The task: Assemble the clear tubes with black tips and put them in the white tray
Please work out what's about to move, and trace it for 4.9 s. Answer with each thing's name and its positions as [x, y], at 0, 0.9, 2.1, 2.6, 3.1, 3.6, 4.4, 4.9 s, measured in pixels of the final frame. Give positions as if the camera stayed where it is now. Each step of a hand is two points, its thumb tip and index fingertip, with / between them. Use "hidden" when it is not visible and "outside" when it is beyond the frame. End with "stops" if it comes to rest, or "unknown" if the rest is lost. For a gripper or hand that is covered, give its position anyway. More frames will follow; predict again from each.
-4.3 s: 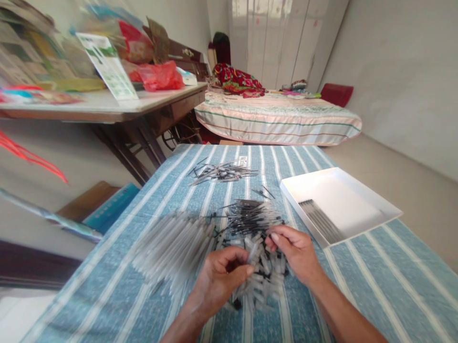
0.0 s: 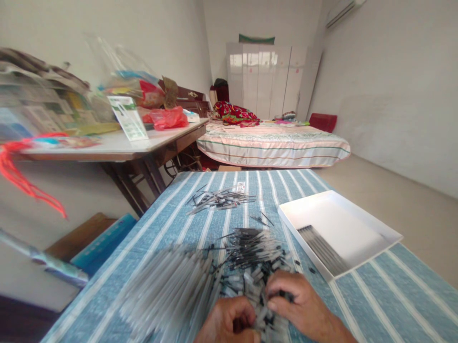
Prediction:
clear pen tube: [260, 317] [262, 321] [237, 282] [227, 278] [229, 282] [231, 284] [236, 285] [235, 284]
right hand: [268, 302]/[271, 308] [269, 303]/[273, 312] [288, 275]/[289, 281] [277, 293]/[274, 292] [276, 292]/[273, 292] [278, 289]/[274, 281] [278, 292]/[277, 289] [276, 293]/[275, 293]

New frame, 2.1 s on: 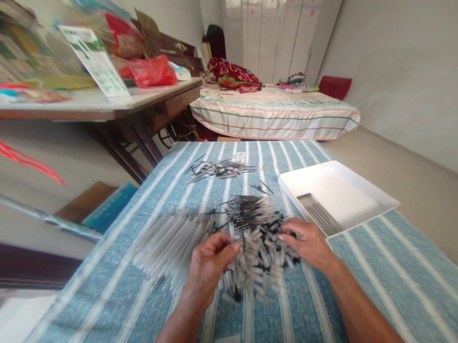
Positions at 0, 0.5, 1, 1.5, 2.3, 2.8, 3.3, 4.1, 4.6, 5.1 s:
clear pen tube: [233, 240] [224, 237] [225, 240] [227, 242] [232, 242] [232, 241] [235, 244] [236, 246] [237, 246] [315, 194]
left hand: [241, 244]/[237, 248] [232, 238]/[229, 239] [232, 238]/[227, 237] [232, 240]/[226, 237] [230, 239]/[224, 237] [229, 238]/[223, 238] [233, 241]/[228, 239] [240, 243]/[238, 245] [245, 243]/[241, 247] [245, 244]/[244, 240]
right hand: [281, 235]/[282, 239] [271, 248]/[268, 248] [269, 248]/[267, 248] [272, 245]/[268, 239] [271, 247]/[271, 245] [270, 248]/[269, 248] [268, 250]/[266, 251] [264, 254]/[263, 255] [262, 254]/[262, 258] [325, 202]/[323, 203]

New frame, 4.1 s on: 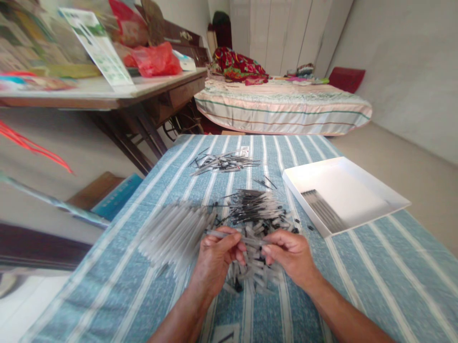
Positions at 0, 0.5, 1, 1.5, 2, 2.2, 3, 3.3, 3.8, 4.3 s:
clear pen tube: [238, 238] [238, 239] [320, 190] [328, 203] [329, 207] [330, 207] hidden hidden hidden hidden
left hand: [241, 235]/[239, 238] [246, 237]/[243, 240] [246, 238]/[246, 234] [245, 237]/[244, 234] [241, 235]/[239, 231] [240, 235]/[239, 232] [235, 242]/[238, 241] [237, 247]/[242, 246] [246, 252]/[247, 254] [224, 233]/[225, 233]
right hand: [265, 248]/[264, 249] [262, 248]/[263, 252] [329, 199]/[327, 200] [338, 208]/[337, 211] [335, 207]/[338, 214] [335, 206]/[339, 211] [271, 221]/[269, 222] [270, 222]/[269, 225] [271, 224]/[270, 226] [274, 226]/[272, 227]

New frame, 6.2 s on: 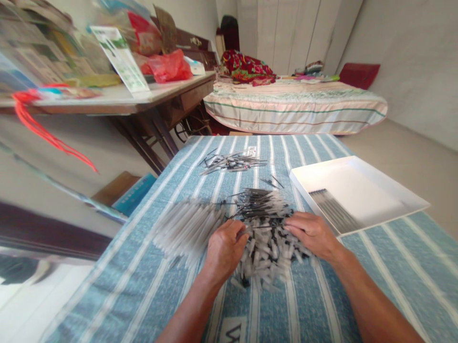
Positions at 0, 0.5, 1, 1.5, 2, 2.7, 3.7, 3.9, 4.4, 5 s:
clear pen tube: [242, 232] [245, 232] [258, 237] [259, 232] [251, 230] [266, 239] [268, 246] stops
left hand: [244, 236]/[245, 236] [247, 235]/[250, 236] [261, 245]/[264, 248] [260, 240]/[261, 237] [254, 234]/[253, 230] [265, 248]/[268, 246] [266, 252]/[269, 258] stops
right hand: [288, 226]/[286, 231] [290, 226]/[287, 230] [288, 230]/[286, 234] [281, 232]/[271, 217] [278, 240]/[272, 242] [279, 241]/[274, 237] [273, 246]/[274, 252] [272, 245]/[275, 252] [273, 243]/[279, 255] [274, 246]/[280, 256]

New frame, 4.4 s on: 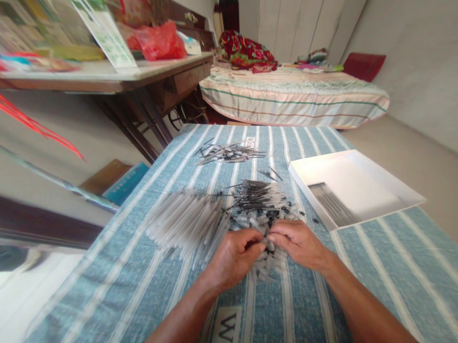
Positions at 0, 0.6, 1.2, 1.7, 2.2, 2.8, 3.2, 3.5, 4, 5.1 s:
clear pen tube: [266, 238] [266, 239] [266, 239] [267, 239] [266, 238] [265, 238] [255, 233] [249, 224] [229, 215] [249, 229]
left hand: [263, 246]/[264, 252] [263, 247]/[263, 253] [262, 246]/[263, 251] [264, 248]/[263, 252] [263, 247]/[263, 251] [263, 244]/[262, 251] [255, 239]/[256, 245] [249, 230]/[246, 235] [239, 219]/[235, 220] [246, 225]/[241, 223]
right hand: [269, 236]/[275, 247] [270, 239]/[276, 249] [270, 241]/[273, 243] [270, 239]/[276, 248] [270, 238]/[276, 246] [270, 236]/[274, 245] [280, 224]/[281, 233] [276, 232]/[280, 237] [271, 242]/[276, 246] [268, 239]/[266, 245]

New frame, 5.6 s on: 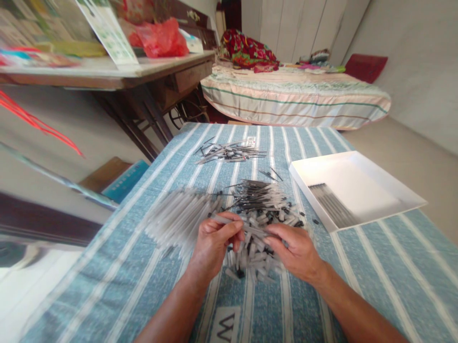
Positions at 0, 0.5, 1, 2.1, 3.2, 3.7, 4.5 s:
clear pen tube: [245, 227] [245, 227] [239, 224] [336, 195] [337, 203] hidden hidden
left hand: [242, 223]/[241, 225] [244, 223]/[242, 225] [242, 221]/[240, 222] [247, 223]/[246, 222] [221, 210]/[222, 210] [226, 222]/[229, 218] [227, 222]/[228, 223]
right hand: [268, 240]/[263, 238] [269, 239]/[267, 241] [264, 236]/[261, 237] [352, 202]/[350, 209] [349, 206]/[351, 216] [352, 204]/[353, 210] [275, 208]/[273, 206]

